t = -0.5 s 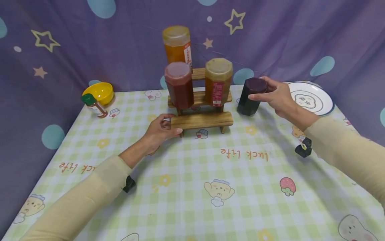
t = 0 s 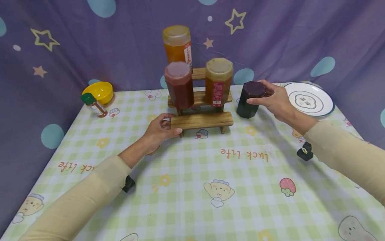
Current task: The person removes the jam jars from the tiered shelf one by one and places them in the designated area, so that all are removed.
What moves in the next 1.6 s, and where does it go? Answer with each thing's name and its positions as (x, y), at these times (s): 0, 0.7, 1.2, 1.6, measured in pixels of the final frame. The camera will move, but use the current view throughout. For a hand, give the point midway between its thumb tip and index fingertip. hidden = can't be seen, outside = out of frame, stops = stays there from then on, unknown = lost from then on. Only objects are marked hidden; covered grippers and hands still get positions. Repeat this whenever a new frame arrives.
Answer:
right hand: (246, 92) (255, 71) (249, 41) (228, 25)

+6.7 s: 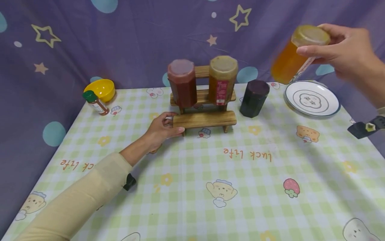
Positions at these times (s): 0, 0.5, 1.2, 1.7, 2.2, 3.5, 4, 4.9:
orange jam jar: (298, 55) (294, 78) (288, 99) (286, 102) (282, 106) stops
brown jam jar with pink label: (223, 80) (223, 80) (223, 80) (223, 80) (223, 80) (223, 80) (223, 81) (239, 77)
right hand: (300, 45) (293, 70) (284, 91) (282, 96) (292, 76) (215, 66) (212, 69) (231, 66)

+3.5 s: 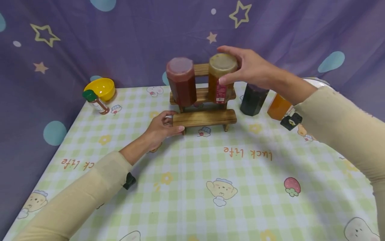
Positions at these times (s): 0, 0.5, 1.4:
brown jam jar with pink label: (222, 78) (222, 79) (239, 75)
right hand: (214, 64) (211, 68) (230, 64)

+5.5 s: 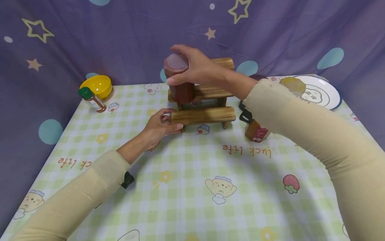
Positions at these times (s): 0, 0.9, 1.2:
red jam jar: (180, 79) (182, 79) (192, 78)
right hand: (165, 66) (165, 71) (174, 70)

